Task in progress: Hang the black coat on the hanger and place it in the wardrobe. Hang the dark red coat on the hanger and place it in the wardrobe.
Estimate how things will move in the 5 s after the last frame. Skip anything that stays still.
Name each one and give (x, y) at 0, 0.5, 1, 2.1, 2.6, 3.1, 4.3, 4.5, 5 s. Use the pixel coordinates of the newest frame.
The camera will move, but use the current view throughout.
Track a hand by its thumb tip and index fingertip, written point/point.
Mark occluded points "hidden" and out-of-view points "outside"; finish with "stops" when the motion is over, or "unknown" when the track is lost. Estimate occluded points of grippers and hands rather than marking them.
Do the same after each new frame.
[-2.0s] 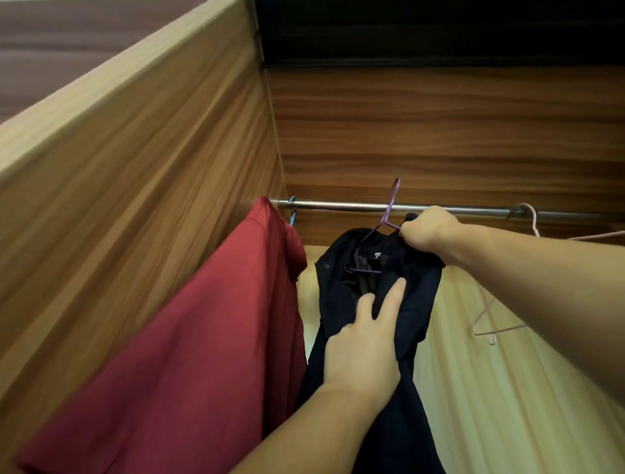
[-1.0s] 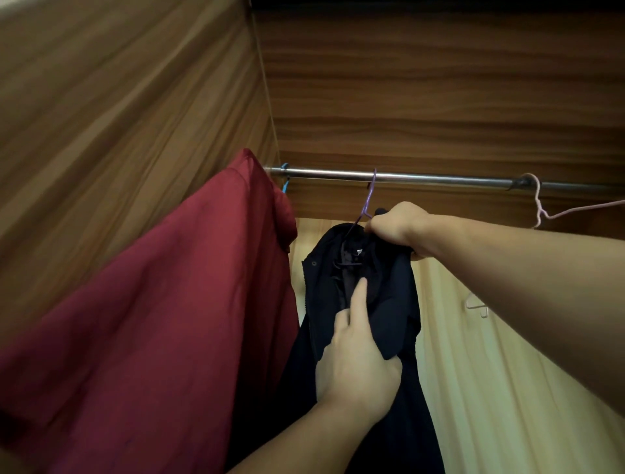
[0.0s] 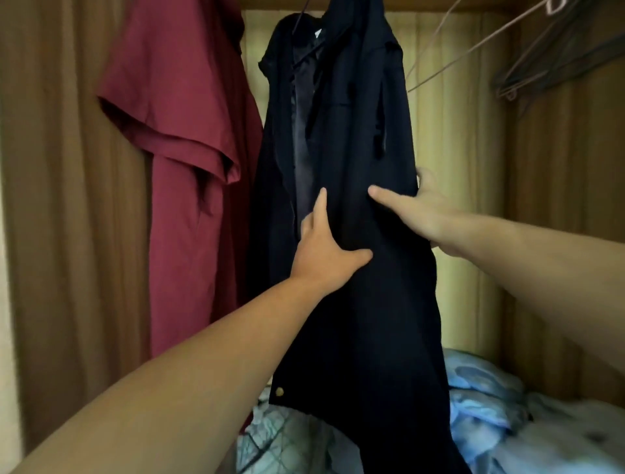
black coat: (347, 215) (310, 223) (310, 223) hidden hidden hidden hidden hidden hidden
left hand: (372, 252)/(322, 185) (364, 401)/(341, 285) outside unknown
right hand: (369, 185)/(403, 167) (413, 375)/(445, 287) unknown

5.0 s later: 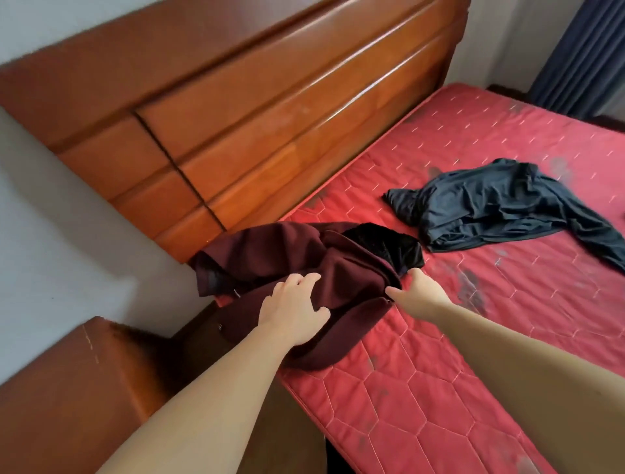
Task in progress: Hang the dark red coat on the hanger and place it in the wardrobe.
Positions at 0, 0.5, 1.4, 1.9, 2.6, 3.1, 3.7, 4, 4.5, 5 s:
dark red coat: (308, 274) (307, 272) (285, 280) (289, 232) hidden hidden hidden outside outside hidden
left hand: (325, 305)/(318, 271) (330, 263)/(322, 267) (288, 206)/(293, 213) unknown
right hand: (387, 289)/(405, 281) (345, 295)/(337, 289) (321, 276)/(328, 230) outside unknown

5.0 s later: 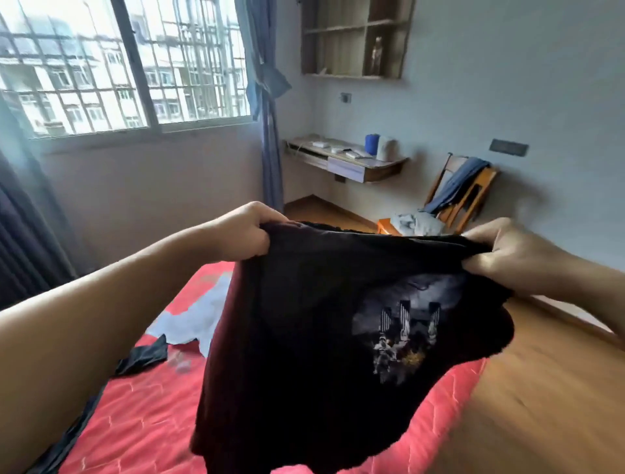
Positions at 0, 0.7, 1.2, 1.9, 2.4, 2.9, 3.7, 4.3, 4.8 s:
dark red coat: (342, 337) outside hidden hidden hidden hidden hidden hidden hidden
left hand: (255, 248)/(295, 252) outside unknown

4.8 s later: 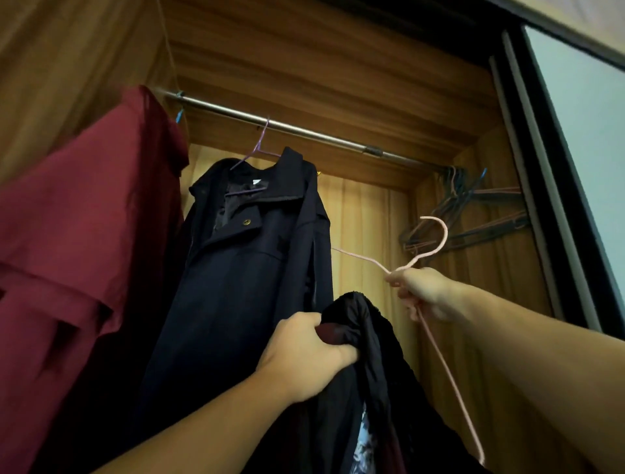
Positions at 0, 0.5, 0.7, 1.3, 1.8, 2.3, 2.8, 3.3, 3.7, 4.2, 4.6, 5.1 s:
dark red coat: (371, 406) outside outside hidden hidden hidden hidden hidden hidden hidden hidden hidden
pink hanger: (405, 288) outside outside hidden hidden hidden hidden hidden hidden hidden hidden hidden
left hand: (359, 353)/(341, 351) outside outside unknown
right hand: (385, 280)/(388, 287) outside outside unknown

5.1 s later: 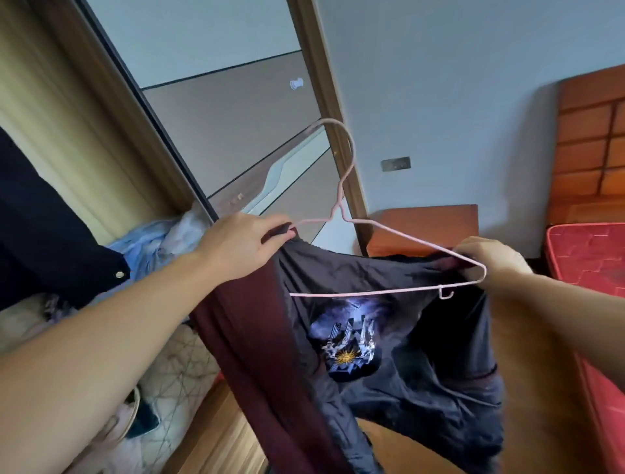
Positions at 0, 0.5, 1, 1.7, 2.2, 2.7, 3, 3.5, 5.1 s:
dark red coat: (347, 357) (383, 347) (366, 335) (373, 330) (387, 314) (332, 269) (261, 232) (134, 115) outside
pink hanger: (352, 244) (355, 250) (332, 224) (317, 242) (309, 223) (264, 165) (102, 121) outside outside
left hand: (290, 231)/(290, 227) (312, 250)/(310, 249) (292, 219)/(294, 213) (257, 218)/(267, 210) (279, 208)/(280, 197) (225, 148)/(222, 141) (138, 138)/(142, 130) outside outside
right hand: (460, 271)/(450, 264) (398, 226)/(390, 210) (340, 228)/(358, 222) (304, 208)/(303, 224) (293, 195)/(304, 215) (324, 194)/(357, 208) (160, 113)/(197, 140) outside outside

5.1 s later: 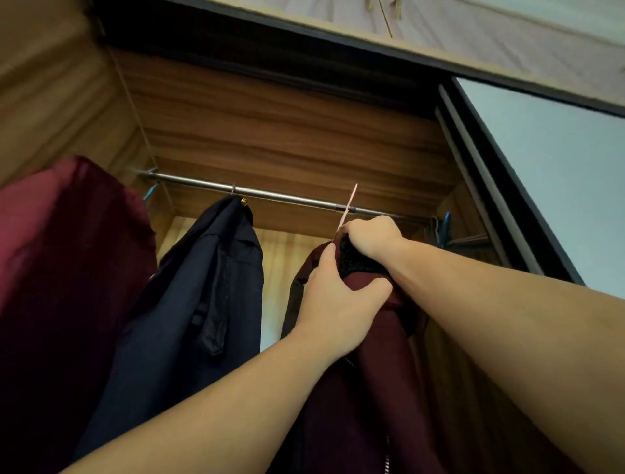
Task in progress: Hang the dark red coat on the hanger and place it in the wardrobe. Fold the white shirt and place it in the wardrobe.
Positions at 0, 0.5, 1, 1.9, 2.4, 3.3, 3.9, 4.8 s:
dark red coat: (361, 376) (325, 340) (306, 329) (347, 362) outside outside hidden hidden
pink hanger: (343, 220) (311, 216) (297, 222) (289, 242) (316, 231) hidden hidden hidden
left hand: (388, 282)/(362, 242) (346, 267)/(331, 239) (328, 256)/(315, 241) (351, 292)/(322, 261) outside/(341, 416) unknown
right hand: (348, 224)/(350, 233) (324, 219)/(329, 228) (312, 221)/(308, 228) (323, 249)/(333, 251) (347, 400)/(354, 318) unknown

